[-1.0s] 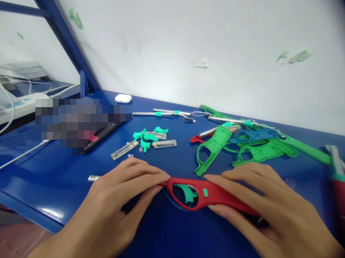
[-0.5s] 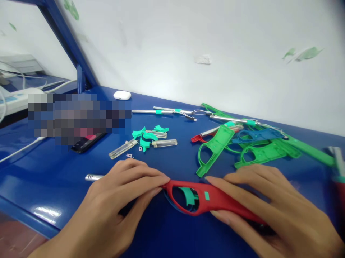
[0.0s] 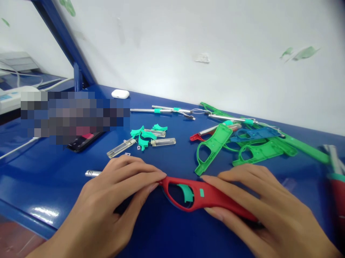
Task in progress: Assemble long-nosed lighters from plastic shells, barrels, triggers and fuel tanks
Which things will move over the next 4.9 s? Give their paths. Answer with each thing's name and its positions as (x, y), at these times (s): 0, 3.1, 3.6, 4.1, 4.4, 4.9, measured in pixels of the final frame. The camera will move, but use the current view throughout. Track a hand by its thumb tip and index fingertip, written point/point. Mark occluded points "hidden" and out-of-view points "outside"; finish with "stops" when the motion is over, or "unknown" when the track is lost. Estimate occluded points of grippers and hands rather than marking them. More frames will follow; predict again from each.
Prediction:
red lighter shell half: (208, 196) (231, 158) stops
blue lighter shell half: (254, 133) (223, 178) (209, 196) (204, 196) (203, 195) (201, 194)
blue lighter body with metal barrel: (172, 196) (172, 188) (169, 188) (168, 189) (167, 188) (166, 186)
left hand: (152, 177)/(169, 180) (61, 164)/(36, 89) (148, 188)/(156, 162) (149, 179)/(163, 173) (148, 178)/(163, 173) (147, 177)/(164, 172)
right hand: (217, 204)/(206, 185) (230, 190)/(215, 155) (209, 208)/(192, 173) (215, 215)/(193, 183) (214, 209)/(192, 182) (215, 206)/(192, 180)

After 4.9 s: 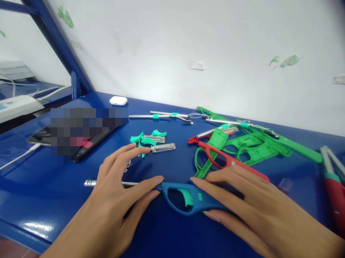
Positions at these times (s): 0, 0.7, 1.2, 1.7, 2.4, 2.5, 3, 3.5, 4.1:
blue lighter shell half: (203, 199) (202, 198) (202, 199) (206, 207) (208, 200) (209, 200) (201, 209) (204, 197) (205, 207)
blue lighter body with metal barrel: (168, 193) (168, 192) (168, 193) (170, 199) (172, 196) (173, 196) (169, 207) (167, 203) (170, 204)
left hand: (148, 183)/(165, 178) (144, 184)/(163, 178) (168, 192)/(174, 186) unknown
right hand: (218, 210)/(193, 184) (214, 213)/(194, 186) (213, 212)/(194, 186) (214, 218)/(199, 194) (214, 208)/(204, 200) (219, 209)/(206, 198) (215, 216)/(198, 201) (204, 206)/(206, 196) (200, 215)/(199, 202)

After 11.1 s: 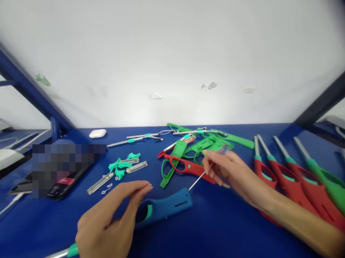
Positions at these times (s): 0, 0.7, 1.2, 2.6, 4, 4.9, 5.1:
blue lighter shell half: (156, 210) (158, 203) (161, 204) (164, 208) (161, 207) stops
blue lighter body with metal barrel: (138, 216) (140, 213) (141, 214) (133, 218) (130, 217) stops
screwdriver with purple handle: (211, 167) (228, 161) (225, 164) (225, 166) (205, 173) (199, 171) (199, 173)
left hand: (141, 183)/(147, 186) (165, 187)/(175, 181) (176, 188)/(186, 186) (181, 187)/(192, 184) (178, 190)/(190, 179) (178, 192)/(192, 193) (177, 189)/(190, 191)
right hand: (200, 141)/(206, 165) (228, 140)/(222, 164) (225, 145)/(221, 175) (217, 178)/(227, 153) (199, 177)/(198, 173) (177, 169)/(192, 178) (176, 174)/(189, 178)

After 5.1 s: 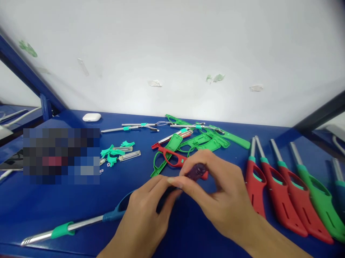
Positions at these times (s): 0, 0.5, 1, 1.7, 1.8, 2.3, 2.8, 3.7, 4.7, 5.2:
blue lighter shell half: (148, 203) (149, 205) (149, 205) (136, 195) (137, 193) (140, 194) (142, 193) stops
blue lighter body with metal barrel: (118, 211) (118, 212) (118, 213) (112, 198) (115, 193) (115, 197) (117, 198) (116, 196) stops
screwdriver with purple handle: (193, 175) (191, 179) (186, 184) (172, 173) (161, 166) (160, 167) (171, 171) (165, 168) (169, 168) (165, 168)
left hand: (169, 186)/(182, 190) (170, 185)/(180, 197) (164, 194)/(185, 184) (120, 202)/(139, 186) (121, 198)/(140, 183) (113, 207)/(138, 185) (118, 209)/(137, 186) (119, 204)/(138, 184) (120, 203)/(138, 184) (133, 198)/(144, 179)
right hand: (169, 173)/(182, 179) (178, 172)/(174, 174) (180, 176)/(165, 176) (177, 163)/(164, 162) (172, 156)/(148, 158) (167, 162)/(143, 156) unknown

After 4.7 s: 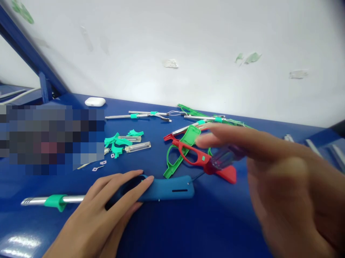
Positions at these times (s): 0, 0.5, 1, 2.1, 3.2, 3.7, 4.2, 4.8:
blue lighter shell half: (151, 191) (151, 190) (151, 190) (152, 190) (151, 189) (154, 191) (148, 199) (156, 207)
blue lighter body with metal barrel: (121, 194) (120, 193) (121, 193) (120, 193) (119, 193) (121, 195) (113, 205) (125, 207)
screwdriver with purple handle: (213, 164) (209, 164) (212, 175) (210, 174) (216, 171) (246, 148) (287, 195) (287, 195)
left hand: (125, 202)/(149, 181) (141, 198)/(155, 174) (126, 201)/(151, 179) (126, 204)/(151, 182) (151, 193)/(157, 170) (142, 204)/(151, 179) (39, 210)/(56, 195) (97, 219)/(110, 193)

